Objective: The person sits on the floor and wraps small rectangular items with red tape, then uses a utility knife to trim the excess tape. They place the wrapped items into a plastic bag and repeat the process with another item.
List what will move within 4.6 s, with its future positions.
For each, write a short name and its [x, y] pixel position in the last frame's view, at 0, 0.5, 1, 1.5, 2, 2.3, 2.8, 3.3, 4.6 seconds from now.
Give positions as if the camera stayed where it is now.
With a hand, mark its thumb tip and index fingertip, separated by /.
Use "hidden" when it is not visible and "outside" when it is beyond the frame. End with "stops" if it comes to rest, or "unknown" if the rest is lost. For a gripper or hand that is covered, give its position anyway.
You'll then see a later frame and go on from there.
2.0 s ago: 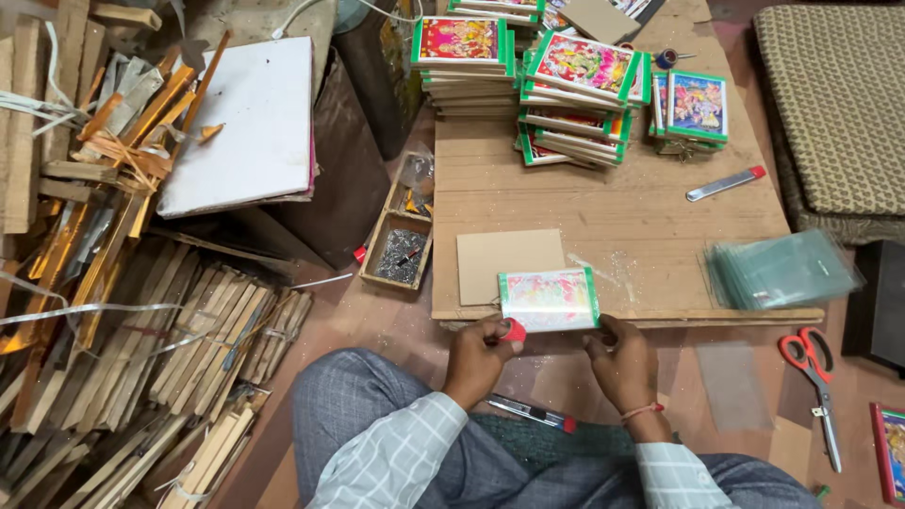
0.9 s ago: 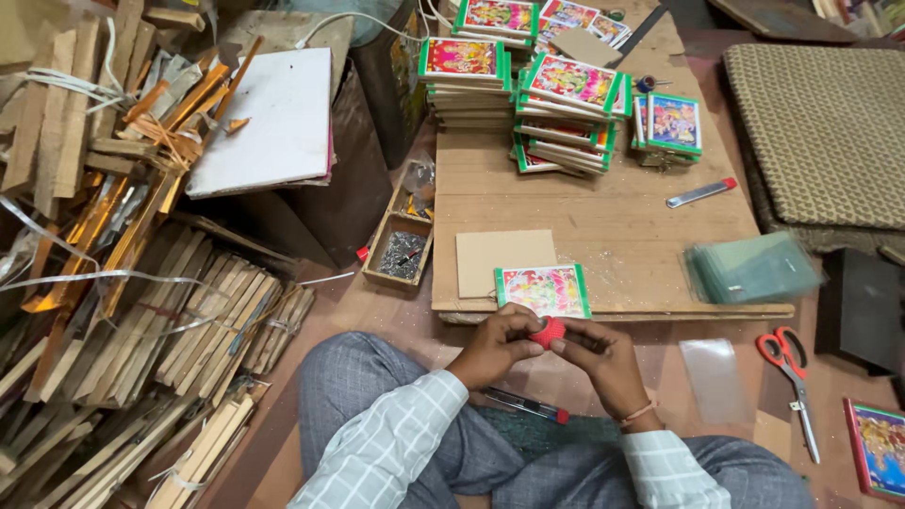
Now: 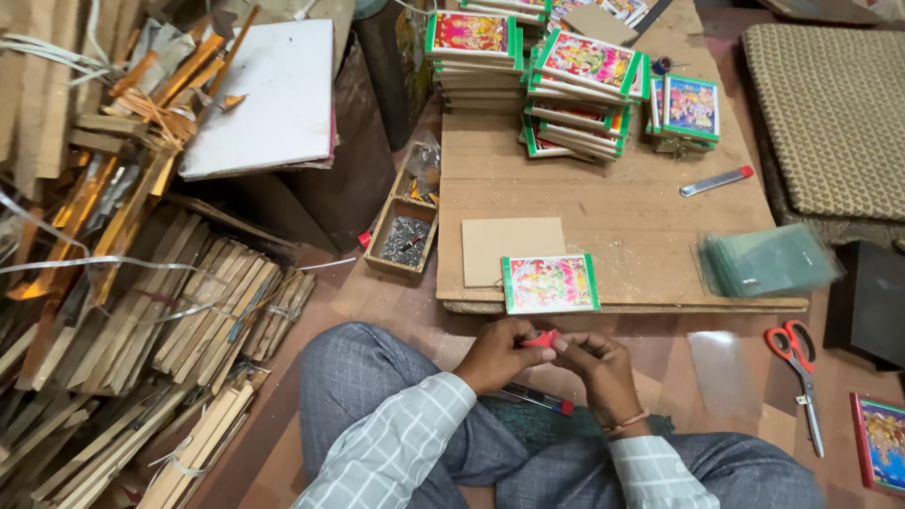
red tape roll: [540, 341] [497, 335] hidden hidden hidden hidden hidden hidden hidden
left hand: [548, 356]/[534, 347] [510, 336]/[486, 343] [509, 327]/[501, 325] [509, 327]/[500, 326] [508, 323]/[501, 324] [508, 324]/[502, 325] [509, 325]/[502, 323] [509, 326]/[501, 327] [522, 320]/[516, 316]
right hand: [564, 342]/[559, 341] [597, 329]/[599, 331] [602, 326]/[603, 330] [603, 326]/[604, 331] [602, 325]/[604, 330] [602, 323]/[604, 330] [601, 323]/[603, 329] [601, 323]/[604, 328] [541, 348]/[527, 316]

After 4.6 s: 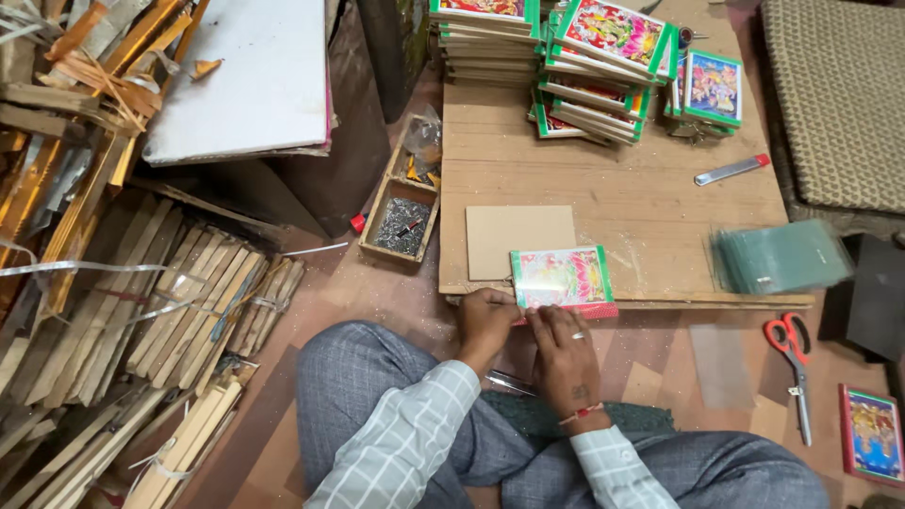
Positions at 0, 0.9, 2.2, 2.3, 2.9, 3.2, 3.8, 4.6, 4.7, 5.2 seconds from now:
small green-edged picture frame: [561, 279] [568, 280] [536, 230] [541, 232] [543, 236] [542, 234] [519, 229] [531, 234] [552, 243] [532, 237]
left hand: [521, 308]/[515, 304] [528, 310]/[525, 307] [522, 211]/[512, 197] [516, 204]/[510, 200] [510, 202]/[508, 208] [511, 199]/[508, 207] [509, 195]/[508, 204] [502, 235]/[521, 210] [524, 227]/[549, 207] [568, 247]/[580, 243]
right hand: [543, 342]/[531, 309] [568, 318]/[564, 318] [572, 231]/[572, 229] [575, 232]/[572, 231] [585, 228]/[583, 234] [583, 224]/[581, 233] [534, 229]/[526, 208] [540, 232]/[539, 205] [575, 236]/[594, 202] [604, 250]/[595, 244]

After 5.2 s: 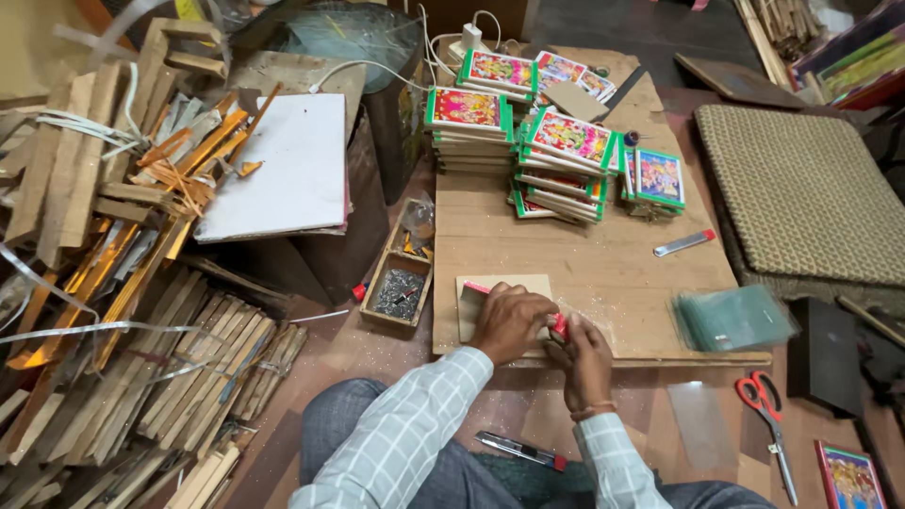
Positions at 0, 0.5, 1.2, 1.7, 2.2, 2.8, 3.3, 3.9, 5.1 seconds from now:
small green-edged picture frame: [512, 308] [527, 312] [516, 304] [524, 363] [521, 341] [523, 335] [521, 334] [523, 334] [529, 338]
red tape roll: [560, 327] hidden hidden [555, 415] [536, 401] [535, 393] [540, 398] [479, 382] hidden
left hand: [544, 317]/[554, 313] [517, 301]/[520, 301] [489, 278]/[484, 257] [541, 300]/[533, 300] [528, 414]/[514, 413] [519, 378]/[516, 372] [547, 425]/[543, 400] [493, 384]/[473, 383] [495, 374]/[496, 378]
right hand: [576, 320]/[569, 315] [561, 307]/[582, 297] [542, 305]/[546, 301] [557, 380]/[548, 378] [550, 370]/[543, 367] [547, 358]/[542, 358] [545, 358]/[543, 360] [546, 356]/[545, 360] [557, 386]/[558, 379]

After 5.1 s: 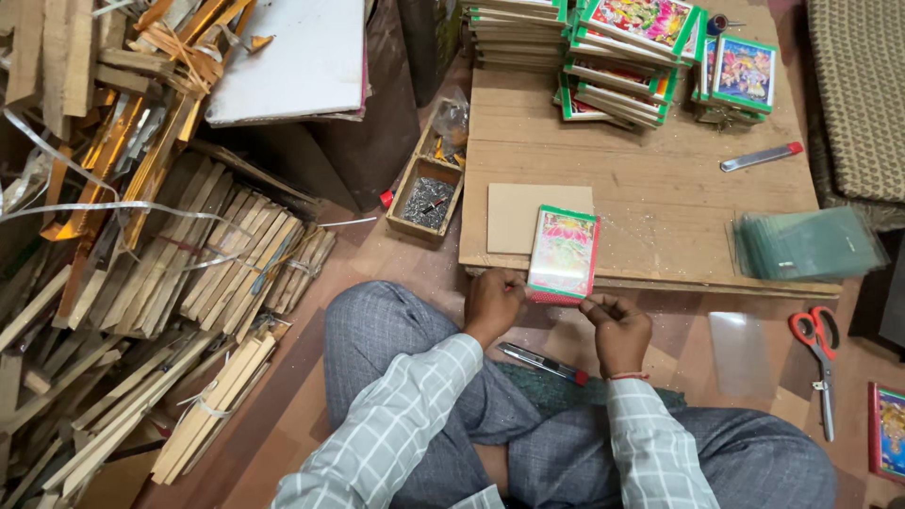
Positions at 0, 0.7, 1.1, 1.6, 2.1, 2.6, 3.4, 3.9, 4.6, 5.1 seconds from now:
small green-edged picture frame: [563, 254] [559, 256] [559, 254] [560, 253] [567, 256] [575, 226] [572, 229] [565, 226] [566, 222] [560, 219]
left hand: [523, 288]/[525, 292] [527, 289]/[518, 288] [530, 292]/[525, 297] [534, 293]/[532, 297] [539, 298]/[540, 302] [563, 221]/[546, 181] [577, 217]/[568, 214] [548, 216]/[545, 209] [550, 201]/[551, 207] [552, 200]/[554, 207]
right hand: [588, 305]/[589, 299] [589, 305]/[592, 291] [585, 290]/[594, 278] [583, 285]/[597, 275] [558, 288]/[562, 286] [611, 242]/[612, 229] [593, 218]/[594, 219] [590, 215]/[591, 221] [594, 206]/[601, 189] [566, 228]/[555, 208]

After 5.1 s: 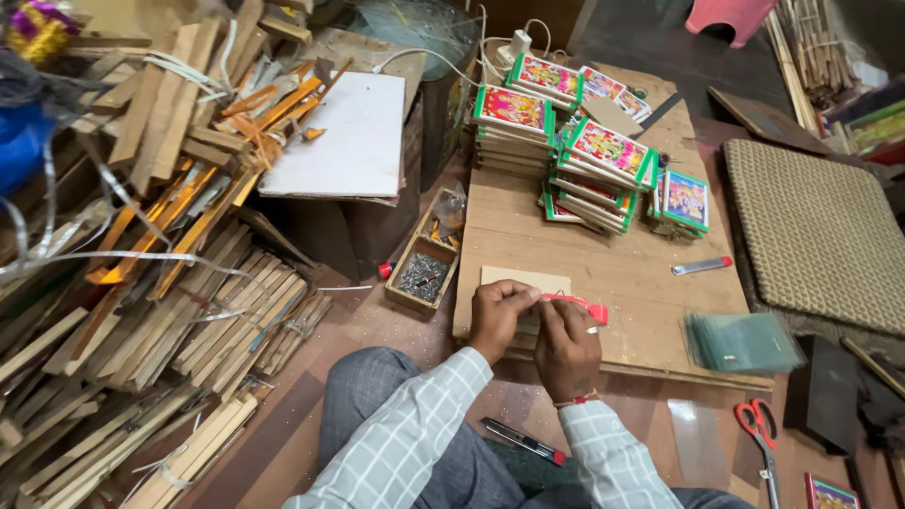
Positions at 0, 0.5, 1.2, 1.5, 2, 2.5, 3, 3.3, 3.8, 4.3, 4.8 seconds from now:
black utility knife with red end: [523, 440] [523, 440] [510, 439] [593, 374] [584, 356] [582, 350] [583, 332] [568, 342] [562, 341] [537, 408] [530, 440]
right hand: [550, 317]/[542, 299] [577, 310]/[569, 297] [521, 440]/[523, 435] [586, 406]/[603, 377] [578, 372]/[592, 348] [576, 369]/[588, 342] [581, 360]/[591, 334] [564, 370]/[575, 343] [558, 365]/[568, 340] [543, 419]/[545, 412] [572, 318]/[575, 303]

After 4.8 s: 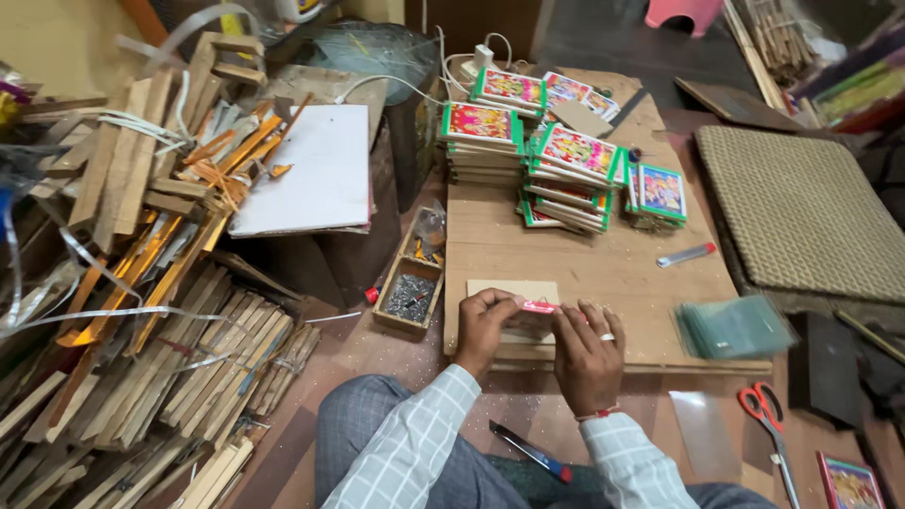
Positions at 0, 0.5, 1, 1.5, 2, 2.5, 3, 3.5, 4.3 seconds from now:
left hand: [517, 298]/[519, 304] [512, 312]/[521, 293] [524, 309]/[517, 295] [530, 305]/[531, 296] [533, 306]/[533, 297] [534, 310]/[547, 283] [537, 310]/[554, 295] [533, 311]/[555, 293] [535, 311]/[536, 271]
right hand: [557, 323]/[557, 307] [560, 307]/[552, 301] [553, 307]/[551, 300] [563, 316]/[566, 307] [506, 355]/[520, 344] [499, 371]/[519, 360] [492, 373]/[514, 350] [492, 371]/[507, 357] [557, 311]/[556, 303]

